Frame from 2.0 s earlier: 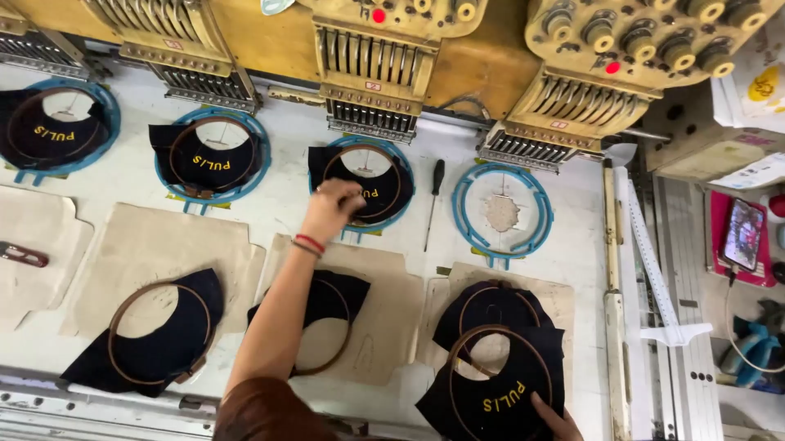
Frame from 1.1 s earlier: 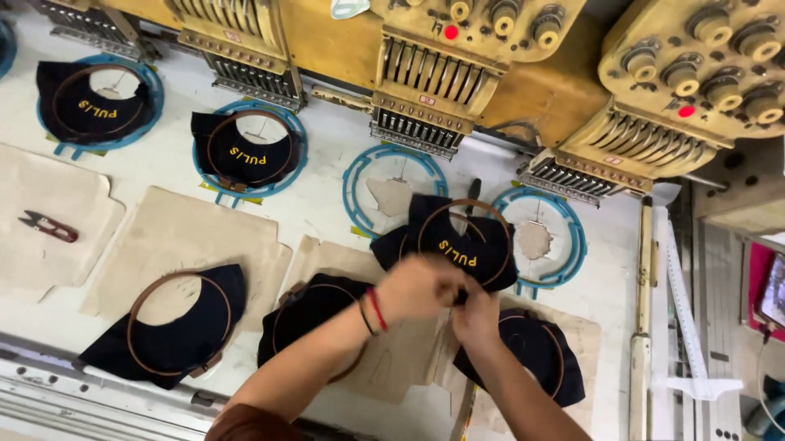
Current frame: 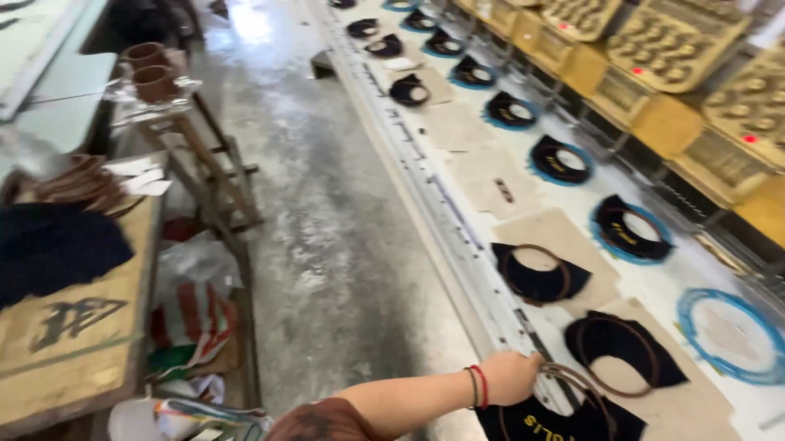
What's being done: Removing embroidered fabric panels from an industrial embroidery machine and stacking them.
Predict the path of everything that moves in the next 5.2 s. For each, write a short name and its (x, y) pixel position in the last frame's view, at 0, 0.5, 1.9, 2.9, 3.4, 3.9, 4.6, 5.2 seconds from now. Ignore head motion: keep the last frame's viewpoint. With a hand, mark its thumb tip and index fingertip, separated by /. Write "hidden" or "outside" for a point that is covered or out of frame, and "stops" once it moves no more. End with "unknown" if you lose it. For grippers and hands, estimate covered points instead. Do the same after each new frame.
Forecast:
navy PULIS panel in brown hoop: hidden hidden (548, 258) (533, 273) (530, 283) (521, 292) hidden hidden
navy PULIS panel in brown hoop: (558, 412) (466, 311) (567, 266) (552, 282) (551, 293) (543, 304) (616, 265) (600, 264)
navy PULIS panel in brown hoop: (632, 230) (632, 230) (632, 230) (632, 230) (632, 230) (632, 230) (643, 232) (622, 274)
left hand: (525, 377)/(534, 366) (439, 290)/(455, 281) (626, 221)/(645, 222) (631, 239)/(641, 250) (624, 239)/(633, 244) (620, 246)/(619, 248) (609, 235)/(616, 240) (635, 252)/(635, 258)

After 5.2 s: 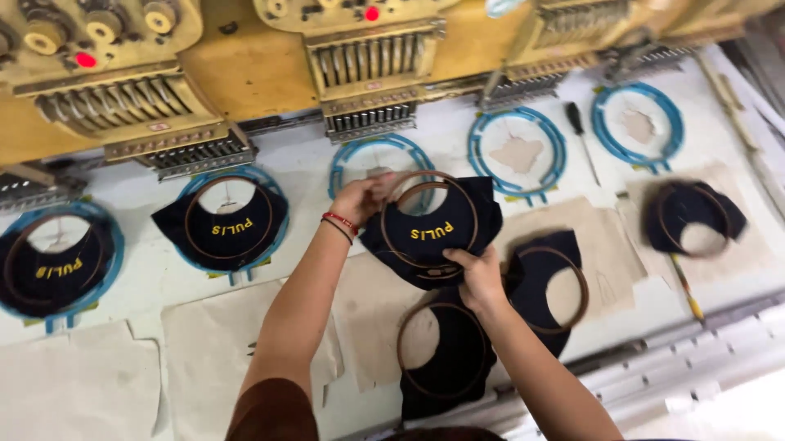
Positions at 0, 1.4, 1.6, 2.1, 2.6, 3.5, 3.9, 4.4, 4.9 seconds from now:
navy PULIS panel in brown hoop: (429, 224) outside outside (308, 392) (259, 375) outside outside outside hidden
navy PULIS panel in brown hoop: (227, 220) (227, 220) (227, 220) (227, 220) (227, 220) (213, 239) (221, 253) (214, 383) (198, 413)
left hand: (384, 175)/(388, 176) outside (189, 358)/(192, 339) (271, 204)/(248, 195) (235, 202)/(247, 201) (229, 266)/(233, 260) (173, 237)/(173, 227) (174, 222)/(182, 212) (86, 240)/(80, 229)
right hand: (441, 251)/(456, 227) outside/(418, 421) outside/(380, 404) (353, 418)/(373, 389) (329, 392)/(349, 355) (265, 334)/(282, 306) (251, 275)/(262, 264) (265, 393)/(270, 367) (292, 370)/(295, 350)

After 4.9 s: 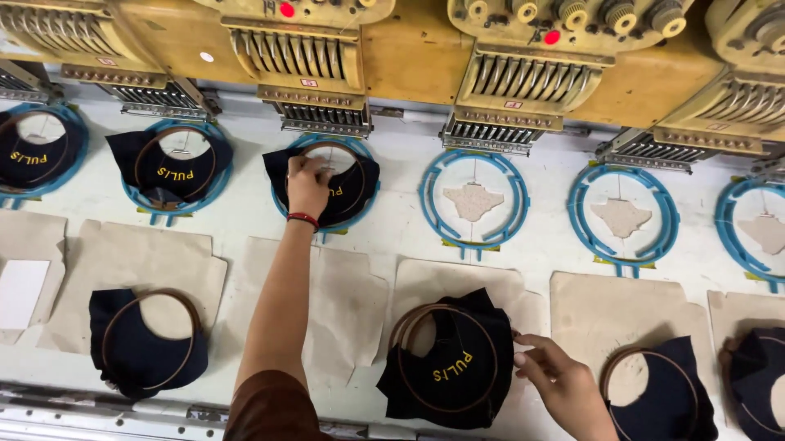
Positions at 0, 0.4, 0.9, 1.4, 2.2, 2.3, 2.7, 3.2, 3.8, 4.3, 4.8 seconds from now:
navy PULIS panel in brown hoop: (328, 181) (328, 181) (320, 189) (388, 247) (476, 377) stops
left hand: (326, 172)/(326, 161) (311, 183)/(314, 181) (347, 237)/(333, 223) (311, 234)/(299, 219) (311, 345)/(314, 329) (305, 384)/(310, 372) (185, 418)/(188, 401) (97, 227)/(106, 217) (188, 157)/(194, 159) (225, 161)/(214, 152) (207, 161)/(208, 161)
right hand: (520, 360)/(516, 342) (511, 368)/(507, 350) (441, 324)/(440, 295) (394, 268)/(404, 254) outside outside outside outside/(166, 421) (150, 400)/(163, 370) (151, 397)/(165, 367) (158, 395)/(170, 365)

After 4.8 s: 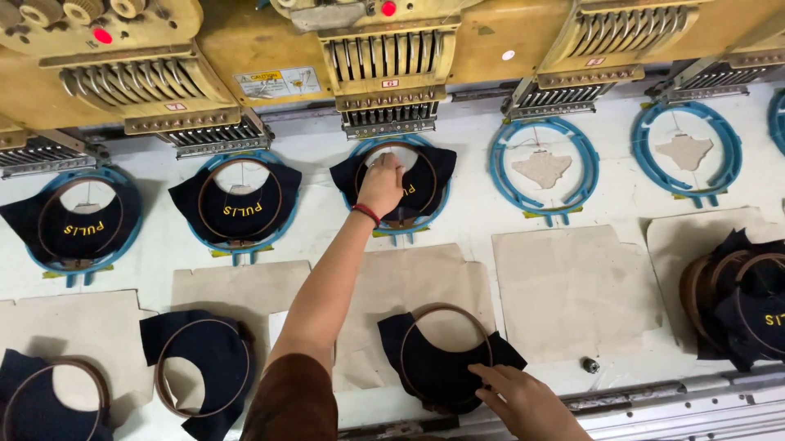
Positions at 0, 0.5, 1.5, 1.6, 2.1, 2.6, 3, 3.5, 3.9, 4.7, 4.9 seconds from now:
navy PULIS panel in brown hoop: (397, 180) (398, 181) (444, 242) (443, 251) (449, 271) (507, 276) (538, 254) (530, 253) stops
navy PULIS panel in brown hoop: (238, 200) (238, 200) (238, 200) (238, 200) (238, 200) (238, 200) (238, 200) (238, 200) (255, 192) (264, 226) (236, 232)
left hand: (399, 168)/(397, 170) (399, 223)/(409, 219) (404, 200)/(412, 205) (404, 208)/(412, 213) (411, 222)/(426, 226) (354, 200)/(363, 205) (244, 193)/(248, 189) (253, 222)/(264, 222) (288, 228)/(271, 217) (284, 257)/(274, 244) (213, 254)/(197, 236)
right hand: (480, 395)/(469, 366) (462, 346)/(453, 322) (461, 276)/(463, 251) (461, 283)/(466, 254) (468, 306)/(481, 272) (532, 315)/(544, 284) (562, 282)/(573, 283) (596, 364)/(616, 339) outside (304, 334)/(323, 301) (264, 250)/(284, 235)

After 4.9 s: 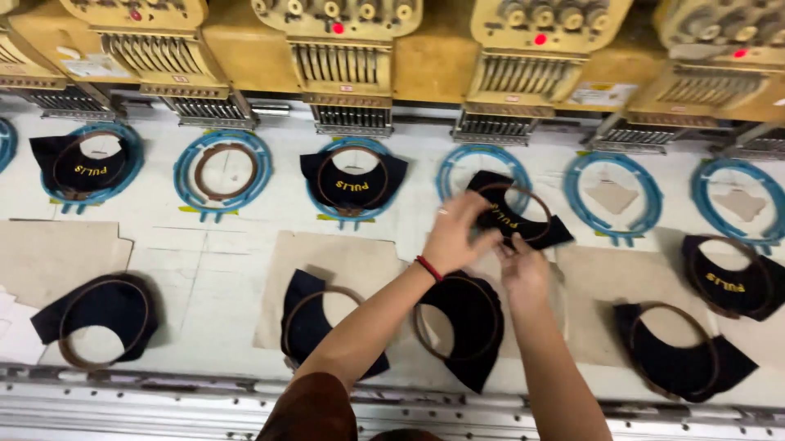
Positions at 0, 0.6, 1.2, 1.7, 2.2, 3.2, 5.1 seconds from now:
navy PULIS panel in brown hoop: (515, 212) (493, 245) (446, 349) (435, 350) (428, 351) (388, 346) hidden
navy PULIS panel in brown hoop: (353, 178) (353, 178) (353, 178) (353, 178) (353, 178) (370, 227) (401, 336)
left hand: (487, 227)/(477, 210) (468, 204)/(483, 205) (344, 174)/(350, 173) (384, 183)/(374, 171) (373, 182)/(372, 185) (329, 194)/(336, 200) (123, 162)/(129, 160)
right hand: (510, 234)/(512, 227) (504, 275)/(515, 258) (483, 386)/(495, 365) (470, 389)/(477, 369) (461, 388)/(469, 369) (377, 237)/(389, 234) unknown

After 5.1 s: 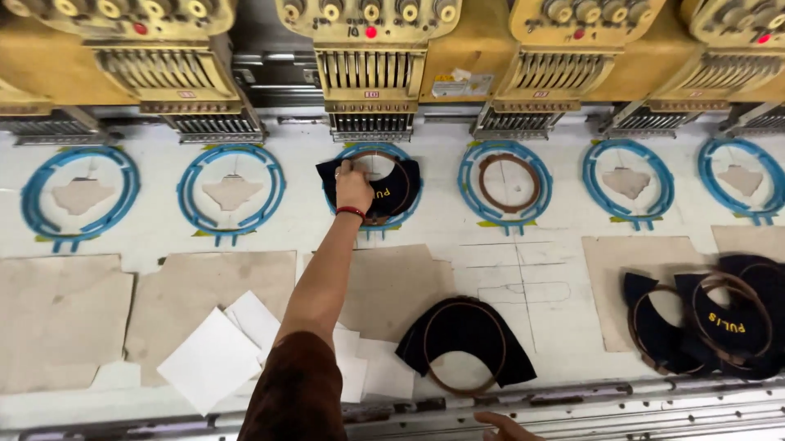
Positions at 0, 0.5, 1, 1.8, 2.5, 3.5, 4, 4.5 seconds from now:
navy PULIS panel in brown hoop: (730, 318) (730, 318) (730, 318) (730, 318) (730, 318) (730, 318) (730, 318) (674, 305)
navy PULIS panel in brown hoop: (374, 185) (372, 180) (373, 180) (397, 243) (402, 282) (459, 368) outside outside
left hand: (363, 175)/(365, 173) (384, 232)/(378, 210) (382, 231)/(377, 216) (373, 208)/(382, 207) (392, 228)/(402, 220) (483, 335)/(486, 313) (682, 434)/(679, 428) (694, 269)/(694, 261)

